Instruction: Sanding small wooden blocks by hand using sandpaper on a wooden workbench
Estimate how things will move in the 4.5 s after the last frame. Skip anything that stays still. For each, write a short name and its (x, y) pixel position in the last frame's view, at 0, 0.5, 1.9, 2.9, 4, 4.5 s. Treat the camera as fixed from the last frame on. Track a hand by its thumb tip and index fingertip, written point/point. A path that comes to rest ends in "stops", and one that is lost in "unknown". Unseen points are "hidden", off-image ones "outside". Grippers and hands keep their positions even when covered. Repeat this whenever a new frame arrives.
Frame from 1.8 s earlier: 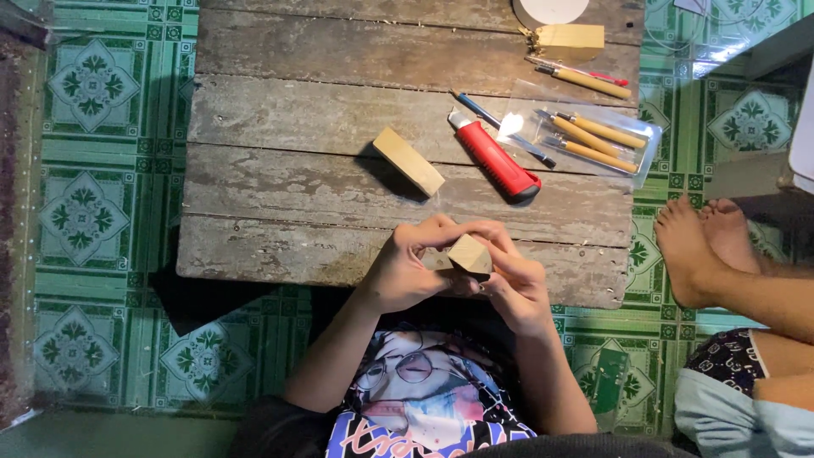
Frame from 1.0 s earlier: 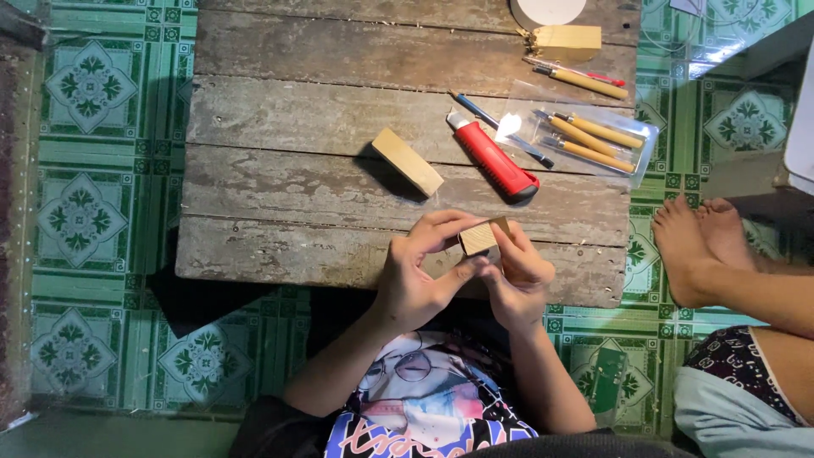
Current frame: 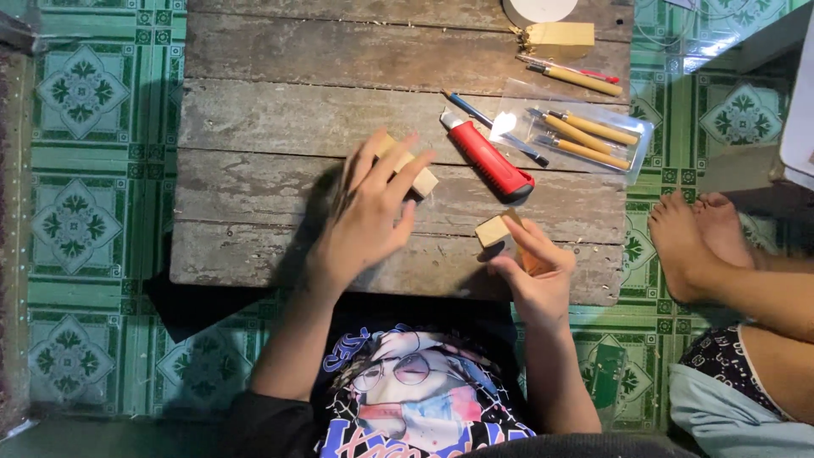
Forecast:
wooden sanding block with dark sandpaper: (502, 238) (496, 230) (467, 222) (476, 220) (470, 229) (481, 245)
plain light wooden block: (407, 165) (420, 212) (430, 230) (442, 235) (434, 234) (421, 244)
left hand: (410, 202)/(431, 153) (431, 232)/(422, 199) (451, 247)/(439, 218) (458, 247)/(447, 226) (446, 253)/(444, 234) (441, 257)/(433, 224)
right hand: (485, 262)/(505, 222) (477, 243)/(503, 206) (461, 235)/(481, 201) (474, 232)/(493, 200) (471, 244)/(485, 209) (482, 260)/(496, 224)

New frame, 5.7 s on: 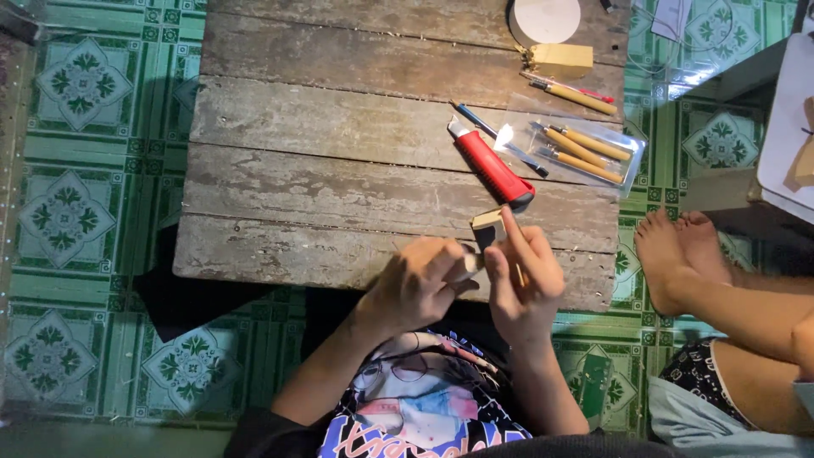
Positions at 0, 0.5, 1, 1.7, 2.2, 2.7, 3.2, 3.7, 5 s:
wooden sanding block with dark sandpaper: (491, 233) (522, 232) (486, 261) (501, 231) (487, 252) (480, 249) (491, 243) (546, 233) (484, 232)
plain light wooden block: (463, 266) (447, 267) (444, 269) (455, 258) (454, 266) (447, 256) (462, 262) stops
left hand: (468, 278)/(462, 267) (465, 288)/(443, 274) (464, 292)/(449, 263) (471, 272)/(459, 254) (470, 272)/(454, 263) (461, 257)/(454, 251) (472, 271)/(470, 256) (476, 279)/(462, 259) (444, 266)/(461, 251)
right hand: (489, 246)/(503, 211) (526, 248)/(541, 210) (486, 286)/(505, 241) (499, 243)/(517, 212) (483, 269)/(500, 233) (477, 272)/(494, 234) (490, 263)/(510, 227) (545, 251)/(566, 212) (485, 247)/(495, 211)

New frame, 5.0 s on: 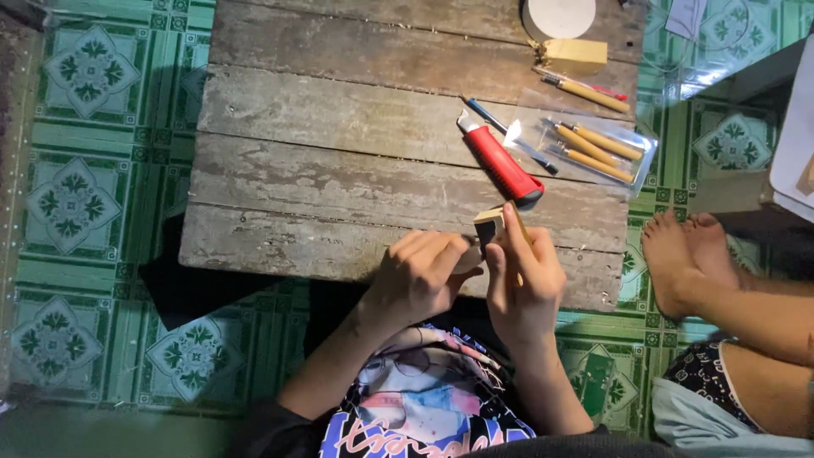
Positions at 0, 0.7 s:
left hand: (452, 262)/(469, 248) (472, 255)/(467, 250)

